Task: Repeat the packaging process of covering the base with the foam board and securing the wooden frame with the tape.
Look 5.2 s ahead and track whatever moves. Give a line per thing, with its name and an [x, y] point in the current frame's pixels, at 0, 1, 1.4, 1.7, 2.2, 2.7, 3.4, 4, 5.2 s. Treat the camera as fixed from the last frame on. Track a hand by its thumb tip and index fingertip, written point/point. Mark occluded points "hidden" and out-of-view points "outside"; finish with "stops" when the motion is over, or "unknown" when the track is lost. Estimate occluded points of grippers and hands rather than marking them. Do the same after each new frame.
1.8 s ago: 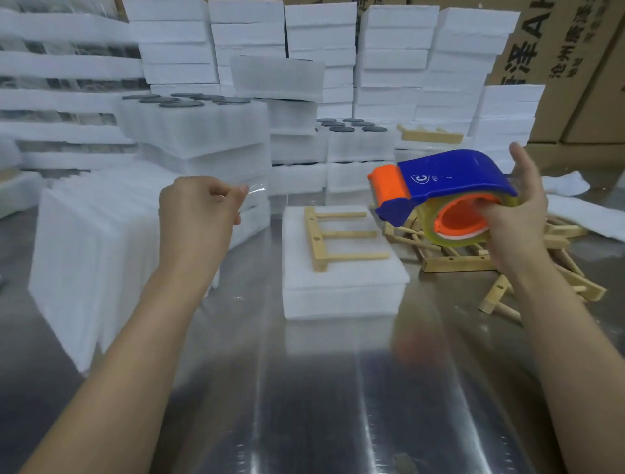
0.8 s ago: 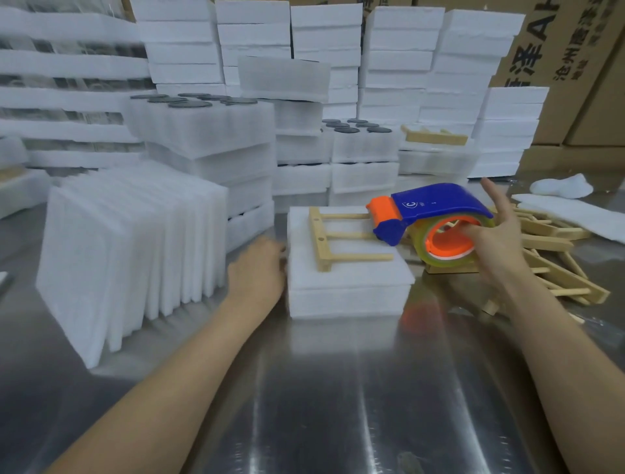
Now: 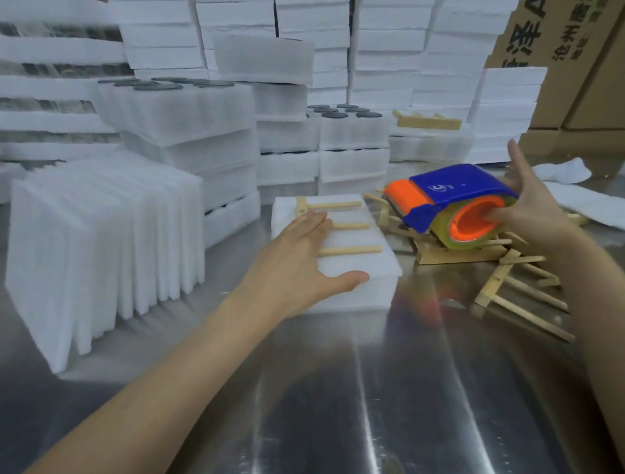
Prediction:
blue and orange tape dispenser: [454, 205] [474, 208] [462, 198] [472, 198] [473, 203] [477, 209] stops
white foam base with cover board: [352, 269] [352, 269] [352, 269] [352, 269] [352, 269] [352, 269] [352, 269] [352, 269] [315, 237]
three-peg wooden frame: [339, 228] [339, 228] [339, 228] [339, 228] [339, 228] [339, 228] [339, 228] [339, 228] [306, 223]
left hand: [364, 276]/[332, 212] [392, 212]/[392, 220] [393, 215]/[396, 218] [397, 206]/[397, 208] [398, 192]/[398, 212] [404, 167]/[404, 211] [405, 174]/[404, 214] [371, 157]/[378, 129] [245, 211]/[273, 227]
right hand: [480, 215]/[512, 143] [512, 212]/[503, 158] [492, 202]/[489, 145] [486, 211]/[508, 148] [494, 190]/[498, 205] [399, 224]/[403, 202] [399, 220]/[399, 215] [371, 244]/[371, 252] [374, 207]/[341, 208]

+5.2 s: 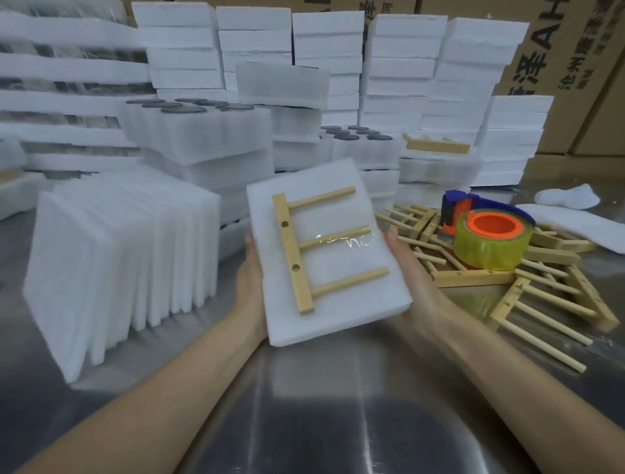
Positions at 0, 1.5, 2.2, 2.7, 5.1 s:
white foam base with cover board: [327, 256] [330, 218] [449, 93] [426, 121] [438, 127]
three-peg wooden frame: [320, 244] [361, 196] [466, 67] [438, 101] [453, 105]
white foam base with six holes: [361, 148] [361, 148] [361, 148] [361, 148] [340, 269]
left hand: [259, 228]/[285, 245] [317, 226]/[330, 218] [329, 258]/[328, 243] [328, 255]/[332, 245] [269, 270]/[275, 256]
right hand: [386, 230]/[352, 228] [364, 274]/[342, 221] [477, 119]/[465, 78] [445, 131]/[445, 110] [197, 216]/[200, 215]

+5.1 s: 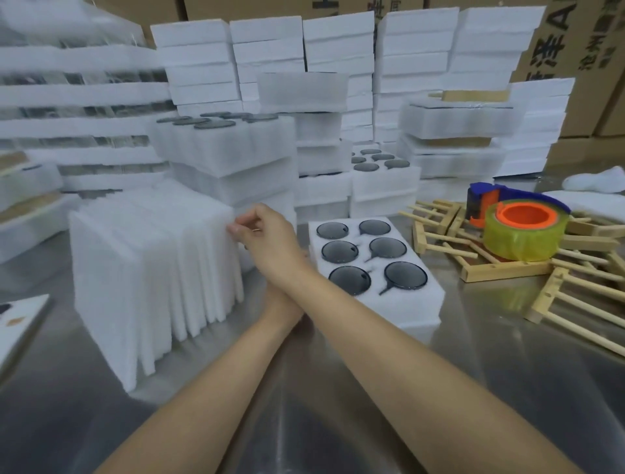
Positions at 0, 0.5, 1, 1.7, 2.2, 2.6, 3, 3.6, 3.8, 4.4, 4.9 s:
white foam base with six holes: [376, 269] [379, 271] [372, 299] [372, 299] [382, 311] [385, 314] [392, 317] stops
thin white foam board: [220, 210] [234, 220] [278, 205] [378, 267] [374, 261] [379, 264] [390, 264] stops
three-peg wooden frame: [435, 237] [435, 237] [435, 237] [435, 237] [435, 237] [435, 237] [435, 237] [435, 216] [428, 162] [355, 249] [362, 245]
left hand: [302, 273]/[305, 259] [312, 272]/[308, 280] [306, 282]/[302, 272] [320, 248]/[331, 251] [327, 256]/[325, 244] [333, 250]/[324, 247] [340, 267]/[329, 239] [337, 262]/[327, 234] [339, 264]/[327, 235] [343, 258]/[328, 229] [337, 257]/[322, 231]
right hand: [232, 225]/[235, 224] [263, 200]/[267, 192] [324, 157]/[320, 139] [408, 210]/[391, 211] [396, 251]/[388, 237] [397, 248]/[386, 238] [459, 252]/[451, 240] [469, 221]/[456, 209] [442, 208]/[437, 187] [391, 262]/[384, 262] [387, 263]/[382, 262]

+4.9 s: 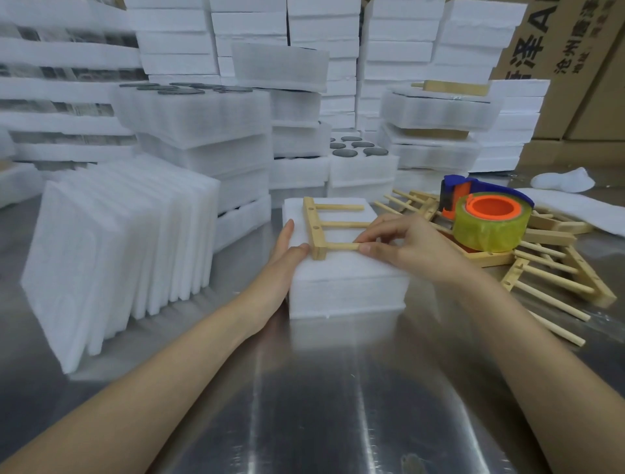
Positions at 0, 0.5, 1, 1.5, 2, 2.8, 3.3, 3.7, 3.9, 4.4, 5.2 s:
blue and orange tape dispenser: [487, 215] [487, 215] [488, 213] [475, 211] [474, 210] [422, 172] [409, 187] [410, 182] [494, 183] [481, 184] [475, 203]
left hand: [307, 240]/[293, 213] [290, 225]/[330, 230] [293, 226]/[328, 237] [290, 225]/[336, 233] [287, 220]/[328, 237] [277, 168]/[337, 222] [312, 197]/[328, 218] [293, 169]/[305, 192] [196, 155]/[217, 181] [221, 158]/[188, 125] [256, 201]/[240, 179]
right hand: [357, 246]/[352, 246] [388, 207]/[359, 222] [490, 212]/[543, 208] [487, 209]/[517, 218] [477, 197]/[565, 190] [455, 189]/[437, 141] [451, 203]/[447, 121] [423, 212]/[460, 111] [506, 190]/[555, 131] [494, 186]/[551, 132] [492, 210]/[544, 162]

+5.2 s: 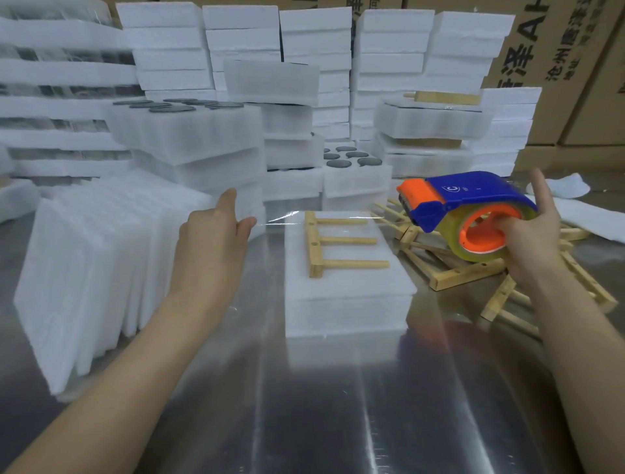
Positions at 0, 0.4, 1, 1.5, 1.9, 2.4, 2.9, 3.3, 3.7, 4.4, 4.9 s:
blue and orange tape dispenser: [467, 213] [467, 222] [461, 224] [460, 225] [515, 231] [519, 227] [512, 217] [567, 192] [507, 225] stops
left hand: [247, 215]/[232, 193] [258, 238]/[247, 225] [281, 271]/[272, 232] [353, 220]/[345, 217] [361, 217]/[335, 215] [432, 226]/[416, 245] [434, 234]/[435, 241] [442, 233]/[443, 239] [450, 183]/[455, 237] [438, 178]/[452, 232] [450, 194]/[434, 222]
right hand: [485, 219]/[535, 170] [485, 226]/[533, 180] [482, 224]/[527, 177] [478, 233]/[511, 168] [542, 237]/[584, 172] [549, 234]/[552, 182] [532, 217]/[543, 169] [599, 206]/outside [520, 217]/[531, 227] [459, 226]/[449, 216] [454, 253]/[438, 226]

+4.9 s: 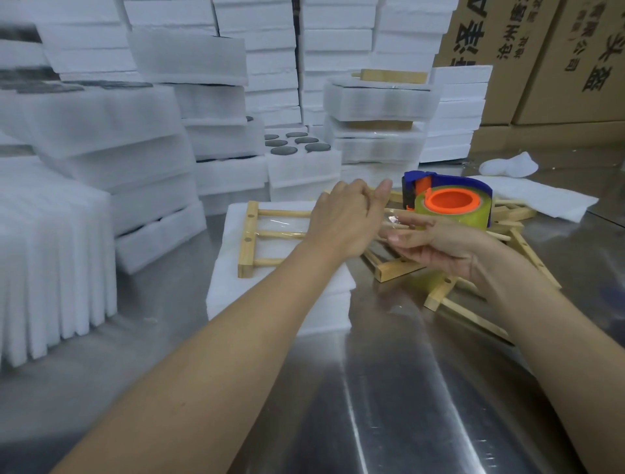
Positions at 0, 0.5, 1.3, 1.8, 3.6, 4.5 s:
white foam base with six holes: [322, 311] [322, 311] [300, 308] [286, 287] [291, 338] [270, 213]
thin white foam board: [275, 252] [275, 252] [292, 246] [277, 224] [275, 252] [269, 166]
three-peg wooden frame: [269, 236] [269, 236] [280, 232] [261, 207] [251, 230] [285, 165]
left hand: [386, 178]/[376, 209] [381, 178]/[370, 172] [247, 228]/[269, 233] [235, 246]/[231, 212] [217, 227]/[266, 235] [269, 256]/[261, 232]
right hand: [394, 242]/[383, 213] [376, 251]/[386, 225] [379, 255]/[382, 231] [375, 240]/[382, 221] [336, 222]/[307, 250] [291, 267]/[322, 192]

